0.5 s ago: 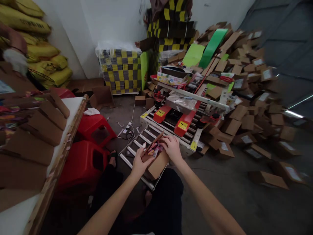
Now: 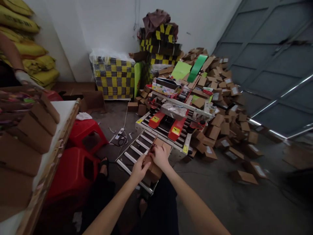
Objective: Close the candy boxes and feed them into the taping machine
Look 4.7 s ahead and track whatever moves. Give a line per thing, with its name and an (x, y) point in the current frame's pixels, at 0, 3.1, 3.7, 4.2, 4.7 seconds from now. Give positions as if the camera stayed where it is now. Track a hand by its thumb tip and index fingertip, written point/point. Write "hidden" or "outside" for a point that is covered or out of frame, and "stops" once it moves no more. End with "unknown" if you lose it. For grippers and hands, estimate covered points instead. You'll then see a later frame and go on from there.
cardboard candy box: (14, 195) (146, 151) (147, 150) (147, 153) (150, 161)
right hand: (151, 153)/(152, 152) (160, 149)/(156, 142) (157, 146)/(156, 148) (148, 145)/(151, 142) (145, 154)/(146, 151)

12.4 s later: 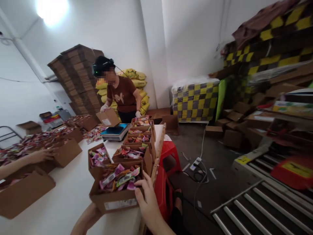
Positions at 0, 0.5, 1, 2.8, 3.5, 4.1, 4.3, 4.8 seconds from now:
cardboard candy box: (118, 189) (236, 223) outside outside outside hidden hidden hidden
cardboard candy box: (132, 159) (132, 159) (132, 159) (132, 159) (132, 159) (122, 174) (122, 181) (234, 221)
left hand: (105, 194)/(111, 188) (190, 216)/(199, 209) outside/(259, 200) outside (239, 213)/(230, 199) (113, 181)/(115, 180) (114, 186)/(115, 183) (207, 226)/(193, 203)
right hand: (133, 191)/(132, 190) outside/(290, 216) outside outside outside (132, 185)/(135, 171) (144, 182)/(143, 180) outside/(295, 209)

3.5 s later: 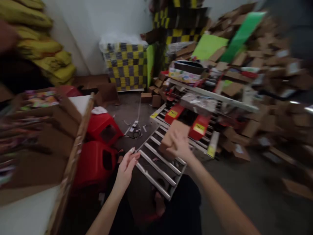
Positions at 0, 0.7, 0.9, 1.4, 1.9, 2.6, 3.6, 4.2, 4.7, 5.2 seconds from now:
cardboard candy box: (30, 171) (2, 185) outside (145, 163) (171, 159) (172, 157) hidden hidden hidden hidden
cardboard candy box: (42, 142) (42, 142) (42, 142) (42, 142) (42, 142) (42, 142) (42, 142) outside (147, 158) (173, 161)
left hand: (136, 157)/(136, 149) outside outside (122, 174)/(118, 162) (166, 164)/(170, 150) (168, 150)/(170, 138) (58, 211)/(64, 203) outside (123, 181)/(123, 167) (167, 168)/(175, 156)
right hand: (169, 149)/(173, 135) (8, 198)/(18, 175) (28, 184)/(32, 180) (160, 153)/(163, 139) (180, 157)/(176, 148) (170, 153)/(174, 148) unknown

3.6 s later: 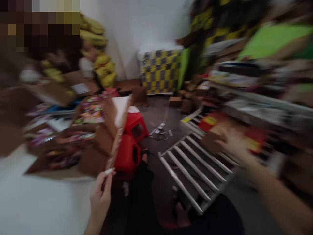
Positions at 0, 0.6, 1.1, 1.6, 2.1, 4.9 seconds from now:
cardboard candy box: (66, 162) (59, 176) (177, 166) (216, 177) (215, 171) hidden
left hand: (109, 180)/(111, 176) (48, 195)/(52, 184) (153, 175)/(152, 163) (201, 176)/(213, 164) (222, 181)/(223, 164) unknown

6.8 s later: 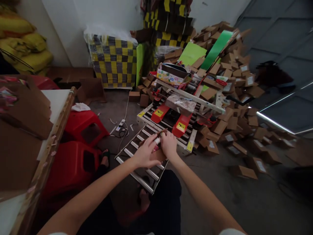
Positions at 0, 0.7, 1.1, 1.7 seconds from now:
cardboard candy box: (157, 149) (155, 151) (154, 156) (155, 161)
left hand: (159, 156)/(158, 138) (155, 159)/(150, 138) (157, 158)/(151, 142) (155, 162)/(163, 158)
right hand: (161, 137)/(163, 136) (154, 147)/(153, 145) (166, 146)/(165, 149) (168, 154)/(169, 156)

